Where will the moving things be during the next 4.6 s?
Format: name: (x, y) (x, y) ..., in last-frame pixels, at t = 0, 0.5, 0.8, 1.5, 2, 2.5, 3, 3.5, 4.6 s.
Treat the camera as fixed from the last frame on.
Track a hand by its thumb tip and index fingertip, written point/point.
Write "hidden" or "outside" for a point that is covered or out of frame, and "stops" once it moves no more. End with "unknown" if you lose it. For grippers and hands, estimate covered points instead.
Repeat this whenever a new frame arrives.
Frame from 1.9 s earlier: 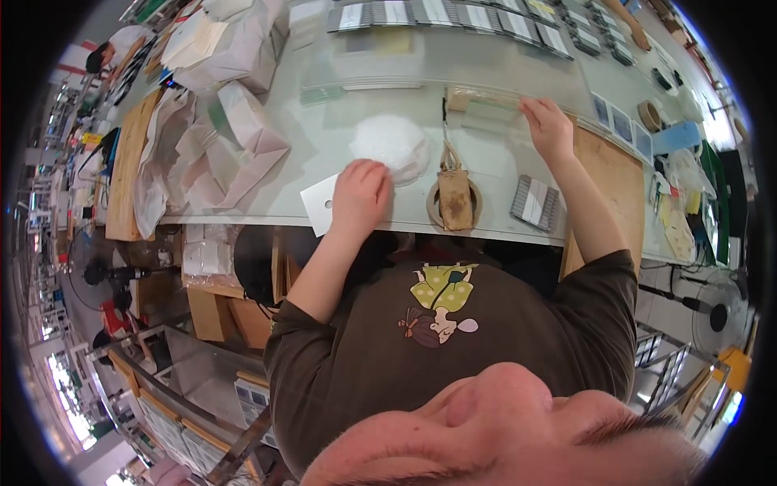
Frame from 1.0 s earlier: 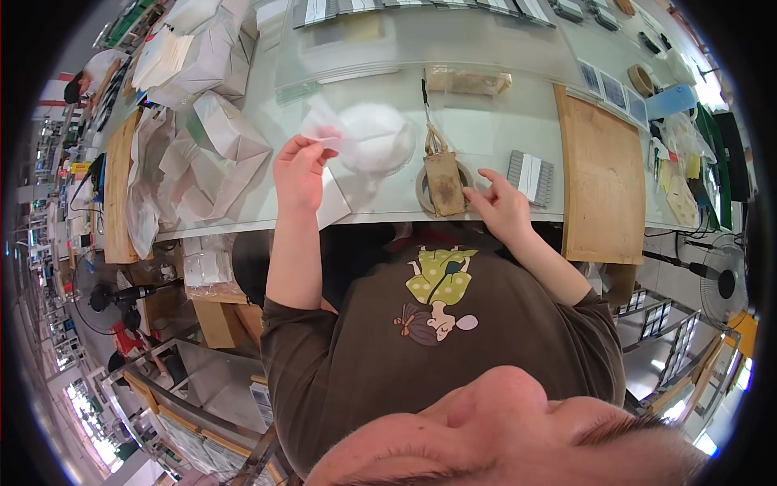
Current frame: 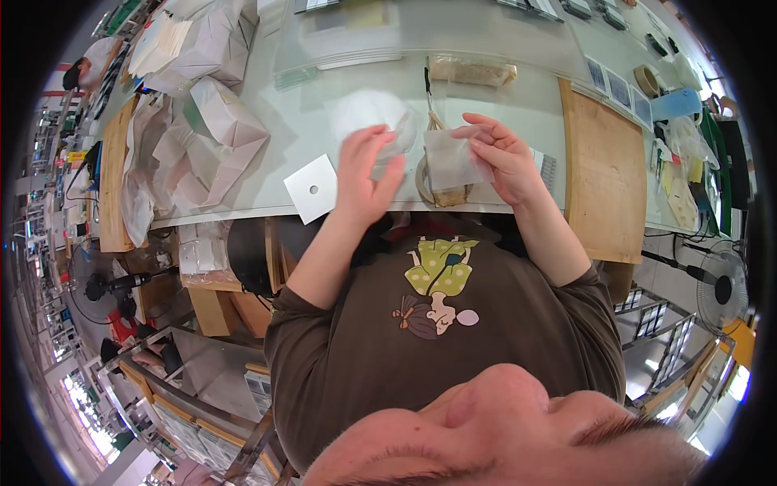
translucent film sheet: (454, 158) (444, 173) (443, 174) (443, 174) (443, 174) hidden hidden hidden hidden
striped solar cell: (540, 170) (540, 170) (540, 170) (540, 170) (534, 173) (451, 174) stops
left hand: (396, 155)/(381, 130) (428, 173)/(414, 155) (427, 176)/(410, 152) (427, 199)/(417, 177) (420, 208)/(422, 199) (421, 210)/(422, 201) (420, 208)/(426, 200) (419, 210)/(426, 202) (325, 218)/(314, 201)
right hand: (475, 144)/(464, 118) (464, 165)/(472, 131) (464, 171)/(473, 135) (513, 172)/(524, 140) (535, 163)/(540, 147) (451, 159)/(450, 150) (446, 155)/(446, 147) (480, 148)/(475, 140) (491, 147)/(487, 138)

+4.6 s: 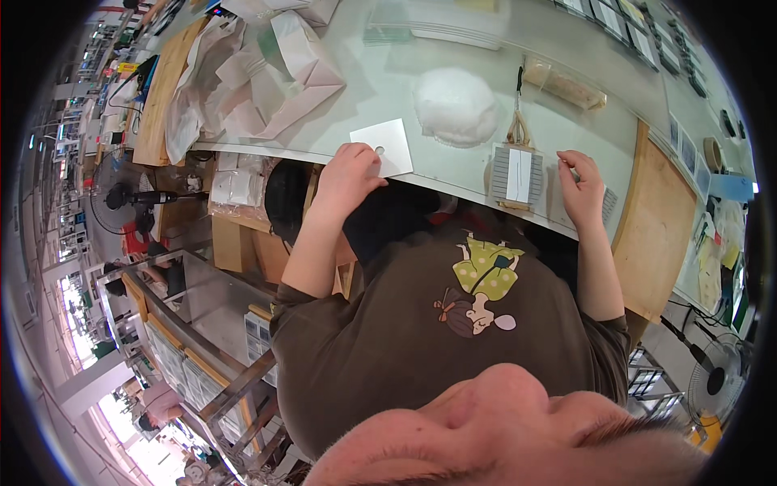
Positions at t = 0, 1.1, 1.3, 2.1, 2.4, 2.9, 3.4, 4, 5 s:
striped solar cell: (518, 175) hidden hidden hidden (514, 175) (512, 174) (510, 176) (513, 174) (660, 186)
white square backing sheet with hole: (380, 151) (520, 173) (519, 175) (525, 179) hidden hidden hidden hidden hidden
left hand: (382, 182)/(376, 162) (504, 172)/(483, 180) (502, 176)/(480, 182) (489, 178)/(503, 167) (505, 158)/(494, 134) (483, 192)/(484, 200) (481, 198)/(481, 205) (489, 200)/(494, 182) (524, 190)/(529, 184)
right hand: (564, 164)/(562, 155) (534, 191)/(543, 170) (533, 193)/(543, 170) (548, 210)/(544, 192) (532, 201)/(545, 175) (539, 195)/(546, 176) (536, 196)/(542, 178) (536, 192)/(542, 181) (673, 203)/(668, 200)

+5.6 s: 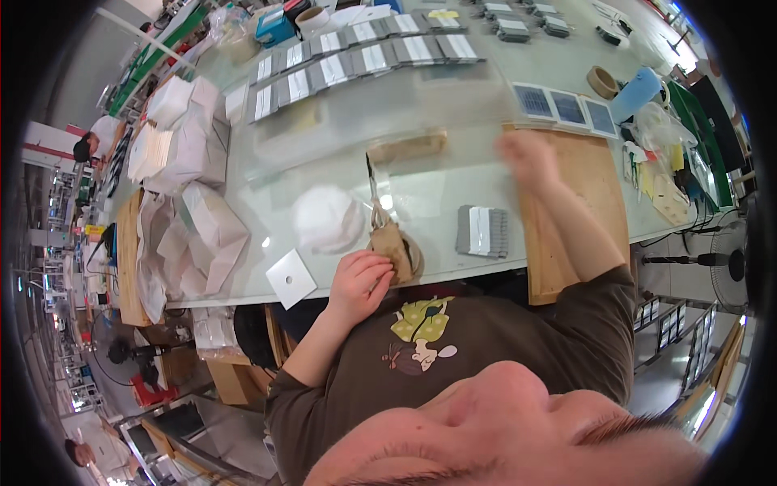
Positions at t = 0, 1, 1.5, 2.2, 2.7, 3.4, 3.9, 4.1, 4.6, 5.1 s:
translucent film sheet: hidden (323, 219) (321, 219) (302, 243) (377, 251) (393, 255) (396, 255) (389, 257) (389, 257) hidden
striped solar cell: (482, 231) (482, 231) (482, 231) (482, 231) (482, 231) (482, 231) (482, 231) (482, 231) (482, 230) (393, 256)
clear glass plate: hidden (415, 128) (399, 251) hidden hidden hidden hidden hidden hidden hidden
left hand: (389, 274)/(388, 268) (316, 235)/(311, 230) (325, 244)/(322, 245) (285, 251)/(289, 249) (350, 242)/(358, 242) (383, 249)/(365, 233) (379, 251)/(361, 232) (378, 286)/(368, 271) (374, 289)/(374, 283) (375, 290)/(374, 285)
right hand: (507, 145)/(507, 132) (442, 119)/(440, 112) (424, 250)/(427, 240) (357, 219)/(331, 210) (386, 251)/(384, 226) (411, 263)/(418, 240) (428, 255)/(437, 225) (474, 234)/(482, 203) (488, 219)/(492, 203) (399, 241)/(397, 231)

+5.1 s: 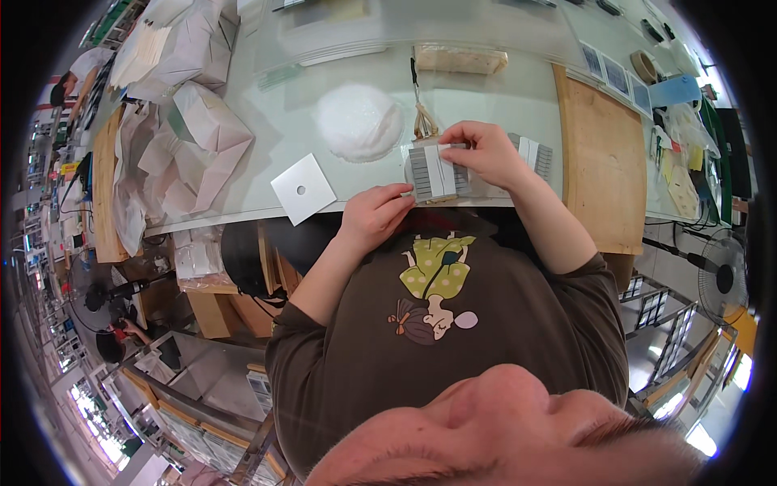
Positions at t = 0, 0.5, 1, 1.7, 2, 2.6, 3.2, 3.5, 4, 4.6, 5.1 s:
white square backing sheet with hole: (301, 190) (301, 190) (301, 190) (301, 190) (301, 190) (299, 191) (229, 182) (416, 160) (438, 167) stops
left hand: (409, 206)/(410, 201) (409, 206)/(414, 198) (409, 207)/(415, 199) (407, 207)/(415, 199) (407, 208)/(415, 200) (328, 210)/(309, 193) (235, 200)/(236, 190) (406, 192)/(402, 172) (420, 182)/(407, 193) (419, 187)/(404, 187) (410, 175)/(416, 162)
right hand: (448, 155)/(445, 144) (440, 152)/(436, 142) (469, 140)/(458, 132) (469, 145)/(457, 138) (468, 146)/(457, 138) (488, 148)/(484, 133) (485, 158)/(482, 143) (450, 171)/(439, 167) (461, 175)/(464, 149) (463, 180)/(468, 149) (476, 186)/(467, 173)

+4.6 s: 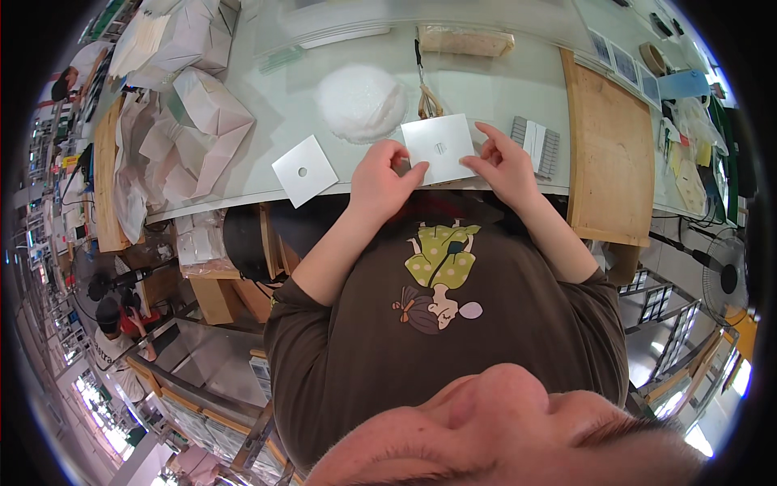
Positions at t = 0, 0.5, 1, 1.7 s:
left hand: (424, 169)/(409, 169) (415, 156)/(421, 143) (404, 139)/(387, 133) (419, 185)/(425, 193)
right hand: (470, 163)/(475, 132) (483, 169)/(473, 155) (476, 167)/(482, 142) (469, 160)/(473, 139)

